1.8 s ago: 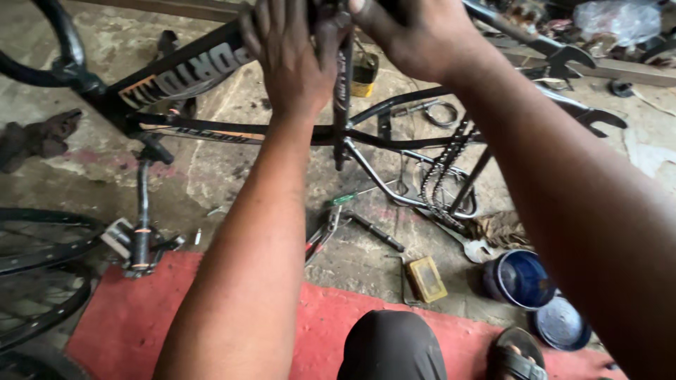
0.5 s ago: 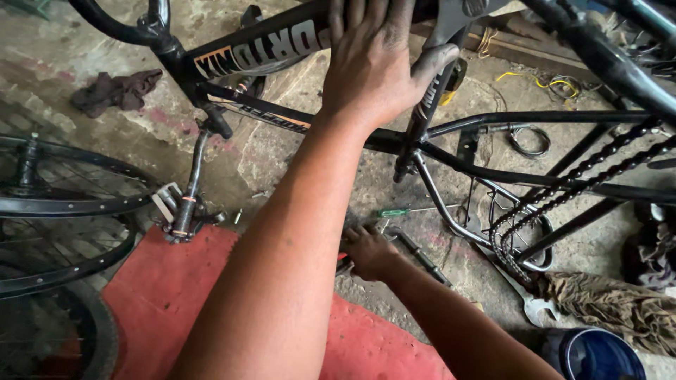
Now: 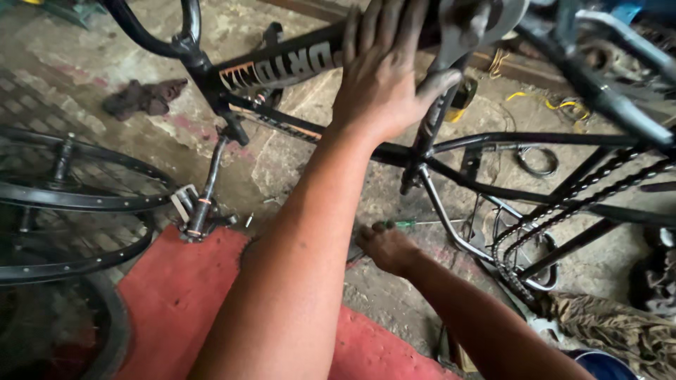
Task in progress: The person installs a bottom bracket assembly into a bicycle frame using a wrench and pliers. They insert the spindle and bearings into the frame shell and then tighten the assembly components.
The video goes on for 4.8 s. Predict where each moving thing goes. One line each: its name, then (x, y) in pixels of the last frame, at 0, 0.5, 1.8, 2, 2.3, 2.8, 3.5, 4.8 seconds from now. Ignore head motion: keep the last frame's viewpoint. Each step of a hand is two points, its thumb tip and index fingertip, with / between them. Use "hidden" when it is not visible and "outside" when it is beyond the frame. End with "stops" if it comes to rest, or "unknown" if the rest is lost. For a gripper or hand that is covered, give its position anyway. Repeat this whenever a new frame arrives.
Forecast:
red-handled pliers: (356, 253) (394, 228) outside outside outside outside outside outside
left hand: (458, 72)/outside (427, 80)/(402, 19) outside outside outside outside outside outside
right hand: (371, 252)/(359, 240) (413, 188)/(396, 176) outside outside outside outside outside outside

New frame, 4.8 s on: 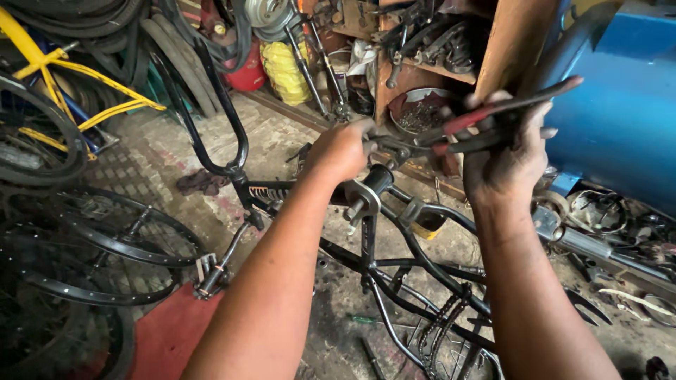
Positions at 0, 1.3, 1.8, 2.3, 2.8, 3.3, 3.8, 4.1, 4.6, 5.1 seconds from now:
red-handled pliers: (459, 130) (430, 138) (414, 127) (404, 125) (400, 117) (432, 135) (413, 122) (403, 122) (432, 144) (446, 135)
left hand: (374, 147)/(372, 131) (355, 158)/(364, 150) (350, 158)/(355, 156) (352, 153)/(354, 157) (350, 159)/(352, 158) (351, 161)/(353, 161) (354, 162)/(355, 164) (352, 167)/(352, 166) (353, 164)/(355, 163) (353, 148)/(346, 132)
right hand: (552, 107)/(523, 93) (511, 110)/(484, 109) (490, 67)/(450, 77) (454, 66)/(425, 57) (436, 56)/(406, 40) (504, 112)/(470, 84) (456, 90)/(432, 59) (441, 75)/(413, 45) (487, 118)/(465, 86) (501, 120)/(507, 75)

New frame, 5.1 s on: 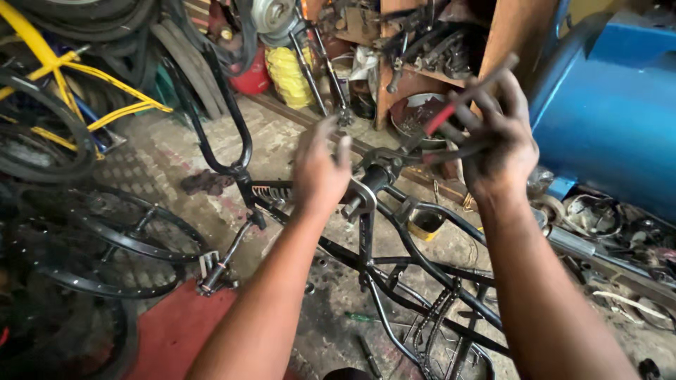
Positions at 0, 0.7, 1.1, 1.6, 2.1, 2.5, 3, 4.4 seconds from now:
red-handled pliers: (441, 133) (470, 164) (501, 159) (511, 144) (412, 227) (304, 310) (333, 315) (328, 313)
steel bottom bracket spindle: (353, 206) (350, 204) (360, 203) (362, 206) (343, 189) stops
left hand: (351, 146)/(345, 130) (353, 199)/(346, 212) (356, 192)/(359, 215) (365, 198)/(353, 209) (331, 189)/(339, 216) (267, 178)/(272, 191) (246, 166)/(258, 198) (247, 195)/(277, 202)
right hand: (494, 117)/(500, 75) (554, 156)/(557, 133) (606, 148)/(603, 128) (642, 125)/(639, 101) (447, 198)/(432, 207) (281, 317)/(284, 313) (301, 337)/(293, 311) (387, 206)/(404, 175)

